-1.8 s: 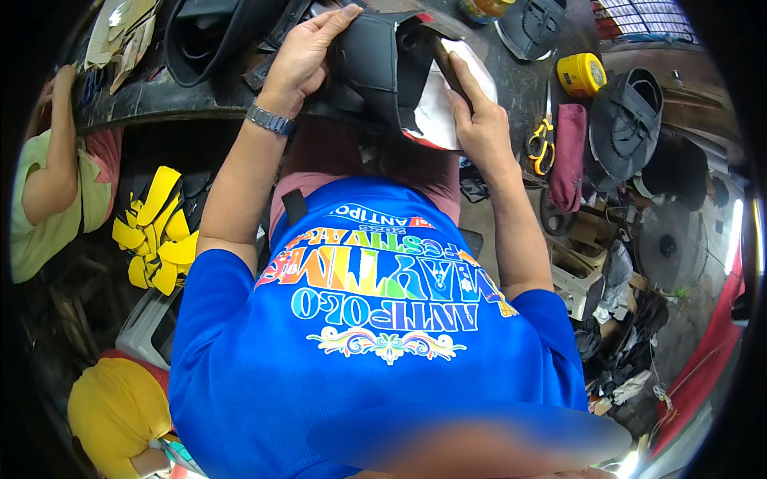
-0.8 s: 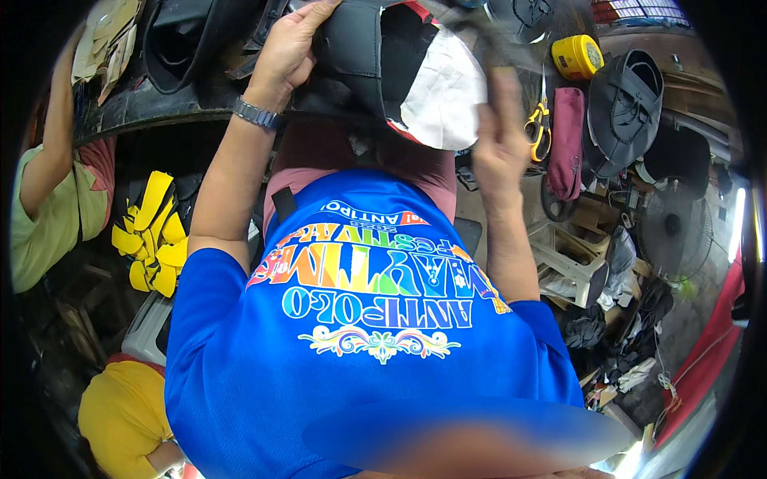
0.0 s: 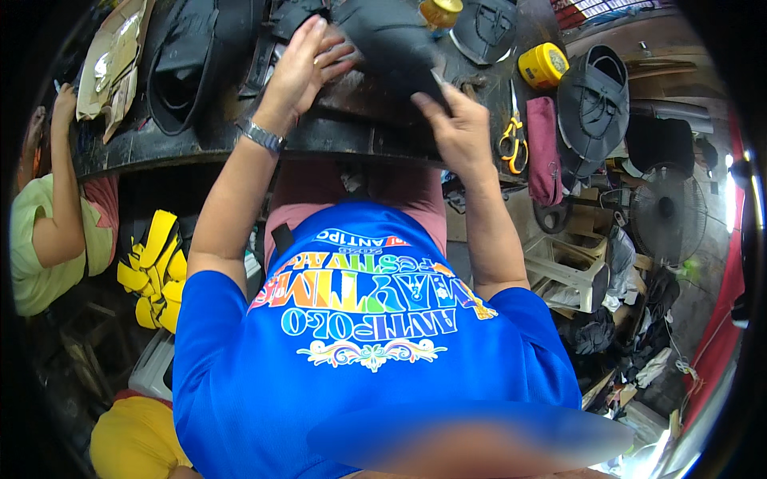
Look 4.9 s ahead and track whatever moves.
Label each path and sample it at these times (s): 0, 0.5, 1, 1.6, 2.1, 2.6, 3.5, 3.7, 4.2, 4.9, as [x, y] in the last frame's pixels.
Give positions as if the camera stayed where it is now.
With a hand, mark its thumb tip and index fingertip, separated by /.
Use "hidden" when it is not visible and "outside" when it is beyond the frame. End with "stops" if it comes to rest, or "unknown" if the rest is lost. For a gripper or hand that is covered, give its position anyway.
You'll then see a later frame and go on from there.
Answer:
black loafer upper with white lining: [389, 50] [442, 65] [413, 77] [403, 99] [401, 104] [409, 100] [485, 10] [484, 18] [490, 12] [490, 12]
left hand: [318, 27]/[323, 22] [384, 42]/[397, 48] [371, 54]/[383, 50] [347, 71]/[373, 68] [347, 80]/[368, 75] [365, 96]/[381, 70] [384, 133]/[387, 124] stops
right hand: [411, 98]/[415, 76] [497, 74]/[471, 54] [473, 77]/[452, 63] [457, 98]/[443, 73] [456, 105]/[440, 87] [445, 105]/[475, 60] outside outside [471, 42]/outside [463, 114]/[477, 82]

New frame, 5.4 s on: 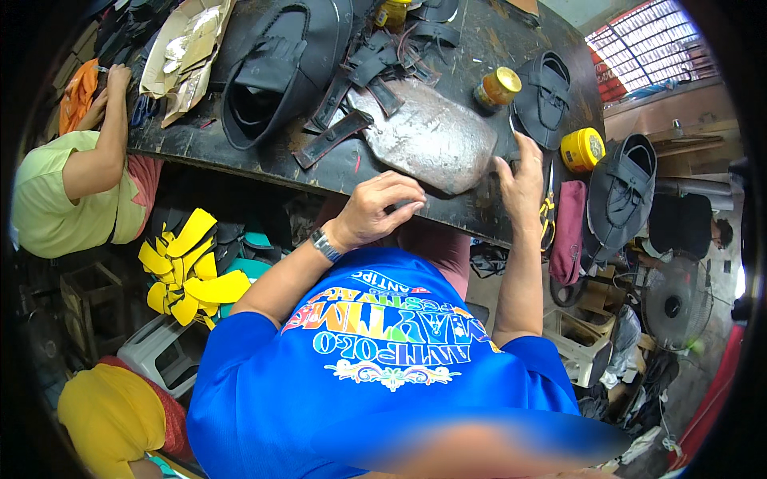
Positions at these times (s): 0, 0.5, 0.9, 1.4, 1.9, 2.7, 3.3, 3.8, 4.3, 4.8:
black loafer upper with white lining: [439, 7] [439, 7] [439, 7] [443, 2] [511, 3] [442, 164] [445, 171] [442, 172] [456, 192] [459, 197]
black leather strap with tassel: [434, 35] [434, 35] [434, 35] [434, 35] [434, 35] [434, 35] [445, 33] [479, 160] [478, 208] [474, 206]
left hand: [417, 207]/[419, 200] [390, 180]/[388, 173] [394, 185]/[393, 177] [394, 203]/[396, 190] [396, 197]/[395, 187] [413, 152]/[425, 136] [425, 186]/[436, 173] [415, 138]/[439, 143] [433, 153]/[458, 158] [437, 163]/[460, 169]
right hand: [500, 160]/[516, 134] [417, 55]/[416, 49] [456, 0]/[462, 4] outside [542, 1]/[544, 9] [472, 26]/[471, 18] [440, 30]/[442, 26] [499, 164]/[491, 155] [487, 214]/[492, 206] [470, 201]/[475, 198]

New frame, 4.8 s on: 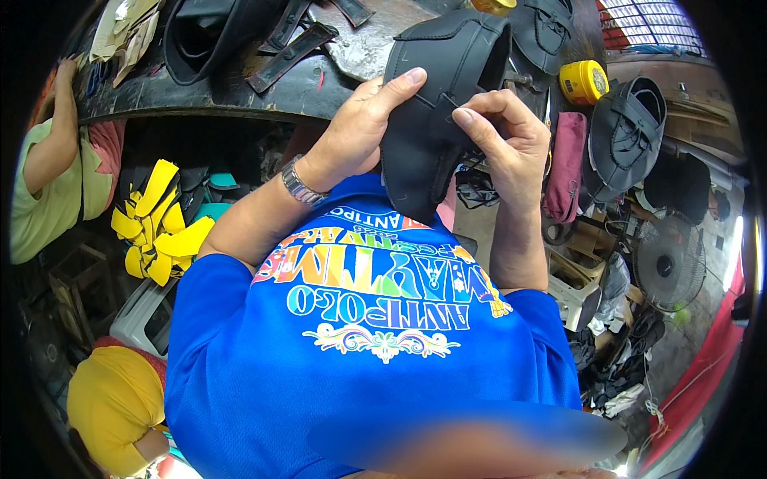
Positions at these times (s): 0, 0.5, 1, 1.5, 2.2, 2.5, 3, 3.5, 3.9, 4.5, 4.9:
black loafer upper with white lining: [441, 110] [437, 108] [434, 109] [432, 109] [427, 110] [424, 111] [410, 105] [399, 112] [396, 108] [380, 107] [383, 107]
black leather strap with tassel: [460, 122] [454, 120] [450, 121] [447, 123] [448, 116] [445, 109] [430, 108] [423, 116] [417, 116] [391, 116] [386, 118]
left hand: [414, 71]/[442, 80] [417, 72]/[442, 77] [413, 72]/[438, 78] [425, 102]/[435, 93] [420, 87]/[430, 81] [416, 88]/[426, 82] [408, 116]/[413, 93] [384, 109]/[385, 87] [371, 102]/[373, 83] [340, 95]/[348, 83] [311, 99]/[279, 61]
right hand: [455, 116]/[462, 113] [452, 113]/[460, 111] [446, 109]/[455, 111] [440, 108]/[452, 111] [436, 139]/[436, 108] [437, 139]/[428, 113] [423, 137]/[416, 110] [454, 122]/[468, 85] [461, 120]/[487, 83] [434, 115]/[462, 86] [430, 116]/[454, 85]

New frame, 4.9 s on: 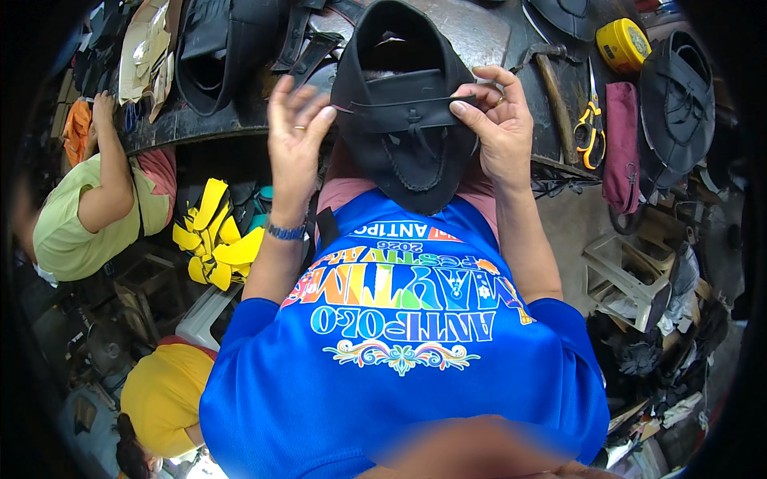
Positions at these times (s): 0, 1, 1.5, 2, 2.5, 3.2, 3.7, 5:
black loafer upper with white lining: [404, 105] [421, 103] [414, 101] [412, 102] [413, 103] [421, 104] [417, 103] [432, 107]
black leather strap with tassel: [411, 116] [427, 125] [415, 124] [413, 123] [412, 125] [401, 119] [404, 126] [455, 113]
left hand: [330, 109]/[294, 77] [420, 126]/[411, 114] [421, 120]/[407, 115] [424, 116]/[406, 114] [425, 101]/[399, 112] [421, 95]/[393, 104] [423, 95]/[398, 97] [385, 103]/[393, 85]
right hand: [455, 107]/[475, 69] [458, 121]/[445, 86] [444, 116]/[441, 89] [444, 116]/[440, 88] [446, 115]/[437, 89] [448, 121]/[439, 91] [439, 116]/[435, 89] [507, 105]/[487, 81]

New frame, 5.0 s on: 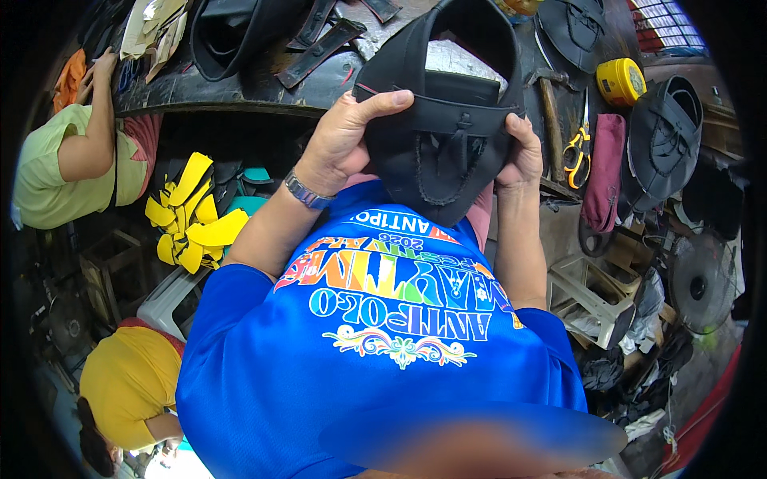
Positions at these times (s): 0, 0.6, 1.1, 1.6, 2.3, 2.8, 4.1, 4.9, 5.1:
black loafer upper with white lining: [441, 110] [438, 112] [433, 112] [432, 111] [432, 114] [432, 114] [429, 112] [454, 42] [450, 44]
black leather strap with tassel: [461, 119] [451, 120] [442, 116] [439, 113] [439, 115] [439, 115] [435, 112] hidden hidden
left hand: [400, 98]/[408, 83] [387, 94]/[397, 78] [380, 89]/[399, 82] [379, 86]/[400, 87] [383, 87]/[401, 88] [383, 89]/[401, 90] [381, 86]/[396, 78] [375, 9]/outside [379, 14]/outside
right hand: [510, 119]/[494, 95] [508, 122]/[490, 96] [494, 119]/[479, 96] [490, 115]/[469, 99] [490, 116]/[474, 99] [488, 123]/[477, 101] [485, 116]/[473, 98] [441, 104]/[439, 78] [531, 119]/[549, 94]

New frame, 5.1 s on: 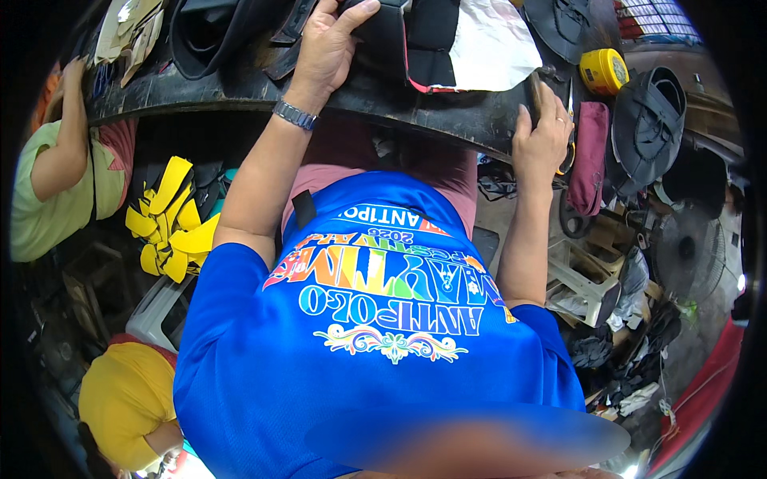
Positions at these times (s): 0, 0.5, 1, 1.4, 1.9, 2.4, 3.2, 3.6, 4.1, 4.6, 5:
wooden-handled hammer: [537, 96] [590, 67] [470, 60] [512, 67] [463, 62] [491, 57] [476, 53] [500, 77] [462, 25] [480, 46] [507, 70]
left hand: [366, 6]/outside [374, 7]/outside [380, 7]/outside [379, 9]/outside [372, 2]/outside outside outside outside outside outside outside
right hand: [516, 108]/[534, 84] [557, 86]/[579, 60] [474, 88]/[481, 59] [505, 88]/[520, 61] [465, 77]/[473, 37] [483, 75]/[496, 49] [472, 75]/[481, 40] [495, 90]/[508, 60] [465, 43]/[468, 14] [480, 61]/[489, 30] [503, 82]/[513, 56]

